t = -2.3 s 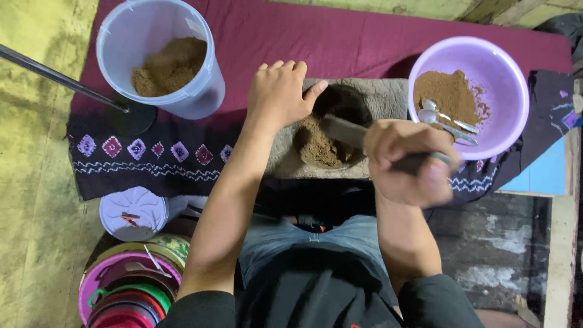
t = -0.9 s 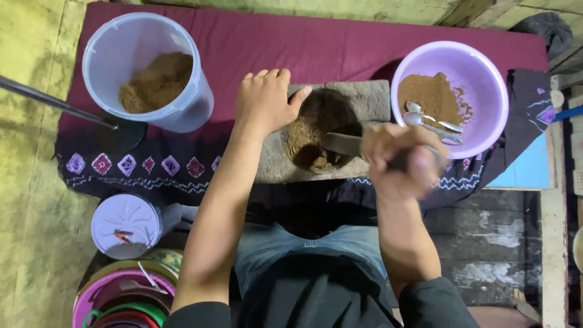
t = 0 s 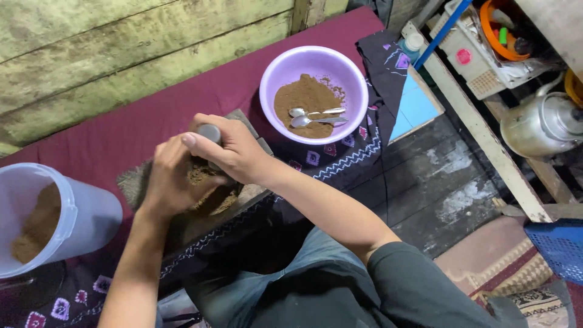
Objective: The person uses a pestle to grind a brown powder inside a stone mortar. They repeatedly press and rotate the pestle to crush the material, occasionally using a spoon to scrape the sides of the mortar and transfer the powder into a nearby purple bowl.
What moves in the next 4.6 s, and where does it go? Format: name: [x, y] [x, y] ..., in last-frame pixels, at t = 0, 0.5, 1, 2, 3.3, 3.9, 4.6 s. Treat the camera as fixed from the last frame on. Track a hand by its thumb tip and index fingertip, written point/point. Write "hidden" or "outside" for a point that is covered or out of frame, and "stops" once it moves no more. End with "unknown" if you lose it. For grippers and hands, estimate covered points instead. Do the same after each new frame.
dark gray pestle: [207, 146] [209, 160] [210, 161] [173, 149] [163, 147] [149, 149] [141, 152]
large metal spoon: [318, 121] [318, 121] [312, 123] [246, 132] [206, 161] [212, 163] [218, 165]
left hand: [227, 178]/[205, 152] [245, 158]/[232, 169] [243, 158]/[234, 171] [199, 138]/[194, 153] [182, 133]/[184, 151] [164, 129]/[168, 148] [150, 127]/[158, 149]
right hand: [187, 138]/[194, 151] [240, 110]/[233, 95] [323, 124]/[324, 121] [255, 126]/[251, 131] [209, 157]/[203, 158] [209, 163]/[209, 162] [220, 169]/[221, 163]

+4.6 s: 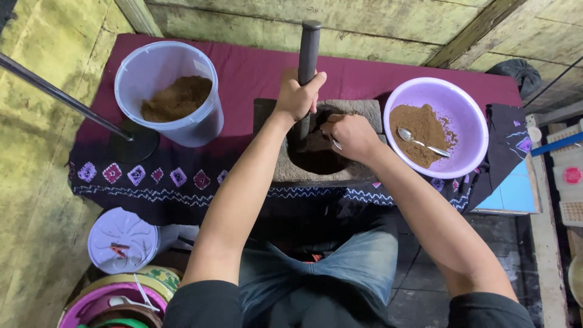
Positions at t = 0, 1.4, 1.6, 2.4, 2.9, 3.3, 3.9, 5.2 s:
large metal spoon: [332, 138] [320, 147] [320, 144] [341, 141] [313, 157] [322, 147] [325, 162] [326, 141]
right hand: [332, 143]/[335, 138] [328, 141]/[325, 137] [329, 143]/[329, 142] [333, 129]/[333, 129] [332, 144]/[320, 136] [325, 142]/[326, 137] [335, 155]/[327, 157] [321, 142]/[333, 145]

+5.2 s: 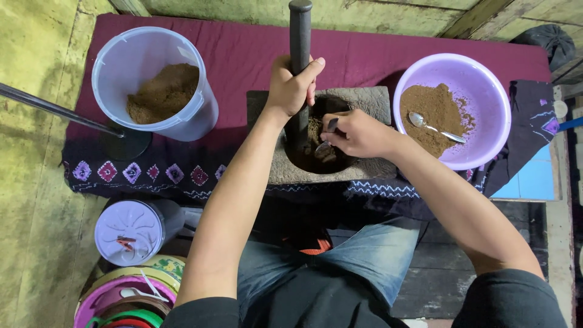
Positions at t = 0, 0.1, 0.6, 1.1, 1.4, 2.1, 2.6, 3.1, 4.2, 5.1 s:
dark gray pestle: [300, 82] [299, 82] [299, 82] [299, 85] [301, 85] [299, 86] [299, 84] [290, 81] [279, 82] [279, 80]
large metal spoon: [328, 138] [321, 138] [336, 140] [334, 140] [333, 140] [330, 138] [333, 131] [337, 122] [333, 124] [332, 143]
left hand: [323, 61]/[313, 81] [323, 61]/[313, 81] [323, 63]/[313, 83] [322, 62]/[315, 85] [323, 62]/[316, 85] [323, 63]/[316, 85] [323, 62]/[316, 84] [315, 60]/[307, 81] [297, 55]/[293, 75] [298, 55]/[293, 75]
right hand: [323, 139]/[336, 142] [323, 138]/[327, 138] [343, 131]/[333, 129] [333, 129]/[337, 133] [326, 137]/[346, 145] [332, 133]/[329, 135] [343, 129]/[332, 121] [333, 121]/[337, 128] [327, 122]/[332, 126] [322, 141]/[330, 145]

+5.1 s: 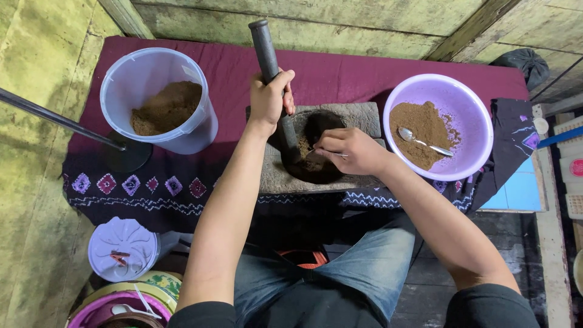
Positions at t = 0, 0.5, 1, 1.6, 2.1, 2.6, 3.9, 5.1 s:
large metal spoon: [326, 152] [320, 148] [327, 142] [320, 142] [314, 142] [319, 147] [320, 149] [332, 146]
right hand: [318, 151]/[324, 154] [317, 150]/[325, 153] [332, 137]/[323, 134] [329, 137]/[323, 135] [314, 139]/[310, 139] [319, 141]/[320, 144] [319, 144]/[324, 147] [327, 138]/[343, 150]

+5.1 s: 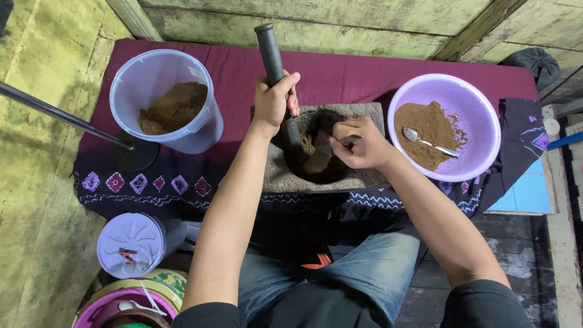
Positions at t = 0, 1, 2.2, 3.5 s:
large metal spoon: [335, 146] [322, 154] [331, 137] [324, 145]
right hand: [331, 137]/[346, 150] [315, 151]/[325, 153] [324, 134]/[333, 139] [322, 141]/[330, 146]

